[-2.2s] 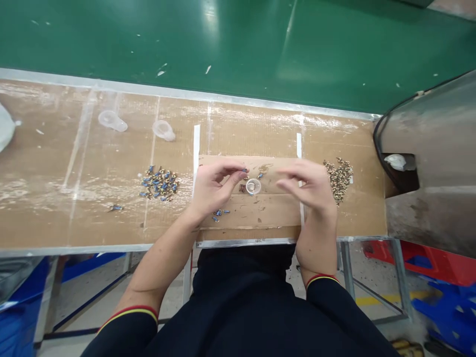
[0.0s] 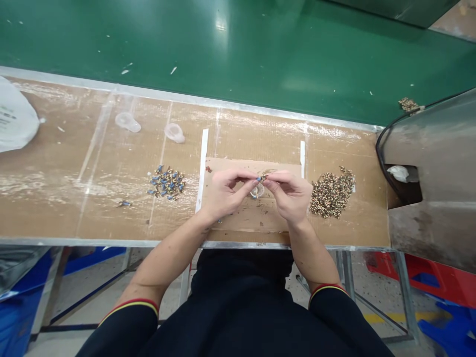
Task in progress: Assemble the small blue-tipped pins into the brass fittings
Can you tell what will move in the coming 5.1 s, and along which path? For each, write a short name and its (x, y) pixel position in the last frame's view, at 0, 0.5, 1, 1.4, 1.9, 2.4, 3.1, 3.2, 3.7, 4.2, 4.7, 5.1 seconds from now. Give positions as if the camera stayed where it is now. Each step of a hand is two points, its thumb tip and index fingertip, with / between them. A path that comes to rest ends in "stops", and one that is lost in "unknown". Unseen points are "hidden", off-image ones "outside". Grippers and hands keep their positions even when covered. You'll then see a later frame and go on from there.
small blue-tipped pin: hidden hidden hidden hidden hidden hidden hidden hidden hidden (221, 196) (247, 171) (243, 168)
left hand: (260, 181)/(260, 180) (258, 182)/(258, 184) (255, 183)/(258, 187) (264, 189)/(265, 183) (261, 189)/(264, 190) (184, 187)/(186, 183) (216, 203)/(225, 200) (221, 202)/(226, 199) (217, 198)/(218, 200) (221, 192)/(217, 198) (251, 175)/(248, 171) (248, 172)/(242, 168)
right hand: (262, 180)/(263, 180) (261, 184)/(261, 183) (259, 185)/(258, 188) (264, 186)/(265, 186) (259, 189)/(260, 193) (279, 182)/(278, 178) (256, 204)/(254, 200) (255, 204)/(253, 201) (256, 201)/(256, 202) (257, 199)/(256, 200) (255, 196)/(255, 197) (254, 186)/(259, 190)

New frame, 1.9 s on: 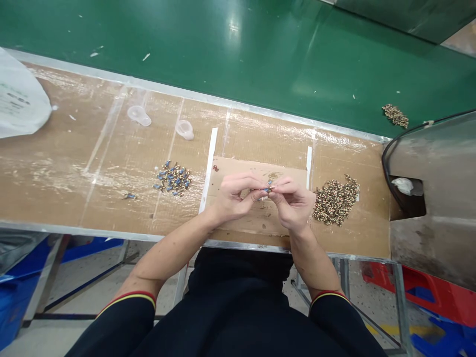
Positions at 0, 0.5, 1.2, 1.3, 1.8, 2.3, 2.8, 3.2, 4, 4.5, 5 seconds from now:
thin applicator stick: hidden hidden hidden hidden hidden hidden (262, 192) (262, 190) (281, 185) (284, 190) (282, 190)
small blue-tipped pin: hidden hidden hidden hidden hidden (227, 196) (255, 173) (251, 169) (259, 176) (268, 186) (268, 186)
left hand: (269, 192)/(271, 193) (191, 184)/(192, 180) (220, 202)/(229, 199) (225, 201)/(230, 199) (221, 196)/(222, 199) (227, 191)/(223, 197) (259, 177)/(255, 172) (257, 174)/(250, 169) (263, 180)/(258, 176) (271, 191)/(267, 186) (272, 191)/(266, 186)
right hand: (268, 192)/(268, 195) (288, 186)/(286, 181) (260, 206)/(258, 202) (259, 206)/(257, 202) (260, 202)/(260, 204) (262, 201)/(261, 201) (260, 197)/(260, 199) (260, 188)/(263, 192) (289, 178)/(290, 190) (294, 184)/(295, 194) (289, 184)/(289, 193)

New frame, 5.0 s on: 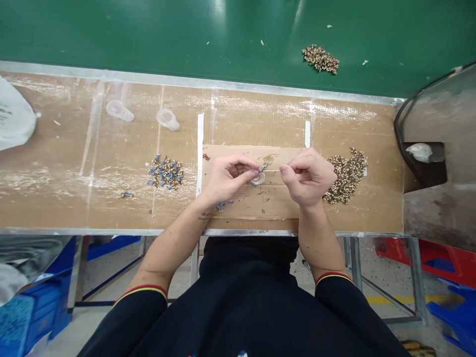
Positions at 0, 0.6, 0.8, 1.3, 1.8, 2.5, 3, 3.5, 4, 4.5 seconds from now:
small blue-tipped pin: (260, 170) (245, 164) (239, 161) (236, 156) (248, 166) (253, 166) (256, 169) stops
small brass fitting: hidden hidden hidden (348, 151) (292, 152) (269, 161) (261, 167) (261, 170) stops
left hand: (264, 174)/(258, 170) (246, 168)/(240, 164) (243, 168)/(234, 160) (239, 162)/(229, 155) (251, 170)/(244, 167) (255, 169)/(250, 165) (259, 172)/(254, 169) (262, 173)/(257, 171) (262, 177)/(256, 176) (259, 173)/(256, 172)
right hand: (280, 163)/(282, 174) (276, 167)/(276, 166) (378, 136)/(369, 138) (348, 150)/(348, 149) (292, 154)/(287, 154) (271, 166)/(268, 165) (263, 171)/(260, 173) (263, 175)/(261, 182) (263, 177)/(260, 188) (260, 176)/(257, 185)

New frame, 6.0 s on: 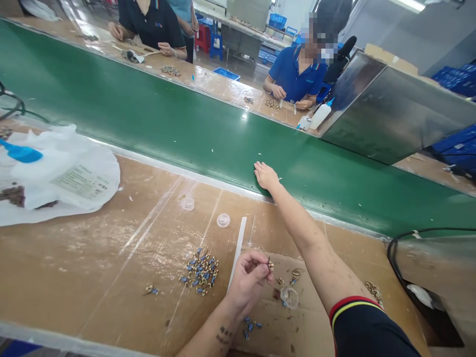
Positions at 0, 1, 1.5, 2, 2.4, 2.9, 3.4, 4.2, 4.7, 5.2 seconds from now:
small blue-tipped pin: (268, 264) (270, 266) (275, 267) (269, 263) (268, 264) (262, 257) (294, 295) (306, 302) (304, 300) (306, 306)
small brass fitting: (271, 266) (273, 270) (277, 273) (272, 268) (270, 269) (264, 260) (299, 295) (312, 300) (308, 299) (310, 306)
bunch of brass fittings: hidden (346, 231) (350, 260) (341, 259) (352, 266) (362, 279) stops
left hand: (268, 267)/(265, 264) (274, 275)/(265, 262) (280, 278)/(268, 264) (274, 273)/(263, 260) (271, 273)/(263, 264) (266, 265)/(256, 256) (300, 305)/(292, 294) (310, 312)/(305, 297) (307, 305)/(305, 304) (306, 310)/(309, 311)
right hand: (255, 171)/(254, 164) (332, 226)/(334, 225) (380, 242)/(368, 237) (342, 221)/(337, 216) (355, 253)/(342, 237) (321, 223)/(318, 218) (348, 279)/(339, 264) (315, 305)/(307, 308) (309, 303)/(301, 305) (313, 311)/(305, 316)

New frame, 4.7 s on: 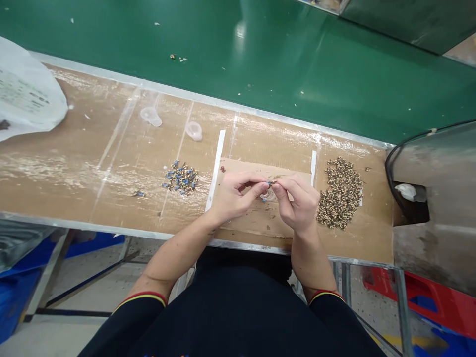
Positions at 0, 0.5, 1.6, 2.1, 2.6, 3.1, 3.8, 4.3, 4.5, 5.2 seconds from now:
small blue-tipped pin: (269, 183) (269, 187) (270, 188) (269, 189) (270, 190) (269, 192) (270, 192) (271, 195) stops
small brass fitting: (272, 182) (273, 186) (274, 188) (273, 188) (276, 190) (275, 193) (274, 192) (274, 194) stops
left hand: (269, 185)/(271, 188) (269, 190)/(273, 192) (270, 191)/(271, 193) (271, 192)/(276, 189) (273, 195)/(276, 190) (271, 195)/(275, 190) (273, 195)/(275, 194) (272, 196)/(274, 197) (273, 198)/(274, 199) (273, 200)/(276, 199)
right hand: (273, 185)/(265, 188) (274, 188)/(268, 195) (272, 190)/(266, 192) (274, 189)/(269, 192) (275, 191)/(269, 186) (276, 192)/(271, 187) (274, 193)/(269, 191) (274, 194)/(269, 197) (273, 195)/(268, 197) (276, 198)/(270, 199)

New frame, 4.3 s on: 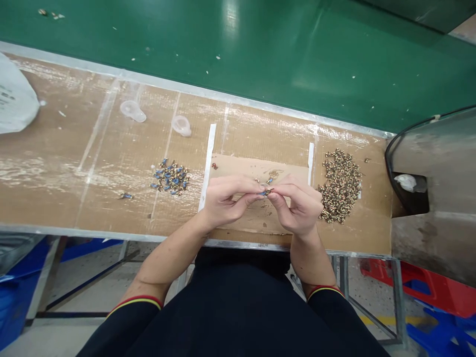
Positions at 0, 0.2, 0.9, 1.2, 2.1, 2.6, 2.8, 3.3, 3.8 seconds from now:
thin applicator stick: hidden hidden hidden hidden hidden hidden (274, 180) (268, 188) (269, 188)
small blue-tipped pin: (264, 193) (265, 194) (265, 197) (264, 198) (156, 175) hidden hidden hidden hidden
small brass fitting: (268, 192) (268, 192) (269, 196) (269, 196) (160, 172) hidden hidden hidden hidden
small blue-tipped pin: hidden hidden hidden hidden hidden hidden hidden (227, 211) (225, 194)
left hand: (265, 195)/(267, 196) (266, 197)/(267, 198) (266, 199)/(269, 199) (268, 202)/(268, 201) (156, 179)/(157, 176) (185, 217)/(189, 208) (217, 220)/(226, 214) (226, 214)/(228, 212) (224, 194)/(226, 197)
right hand: (267, 192)/(262, 196) (267, 193)/(261, 197) (269, 197)/(263, 198) (270, 197)/(264, 199) (298, 171)/(286, 167) (297, 170)/(288, 170) (281, 178)/(275, 179) (270, 190)/(268, 187) (272, 188)/(270, 192)

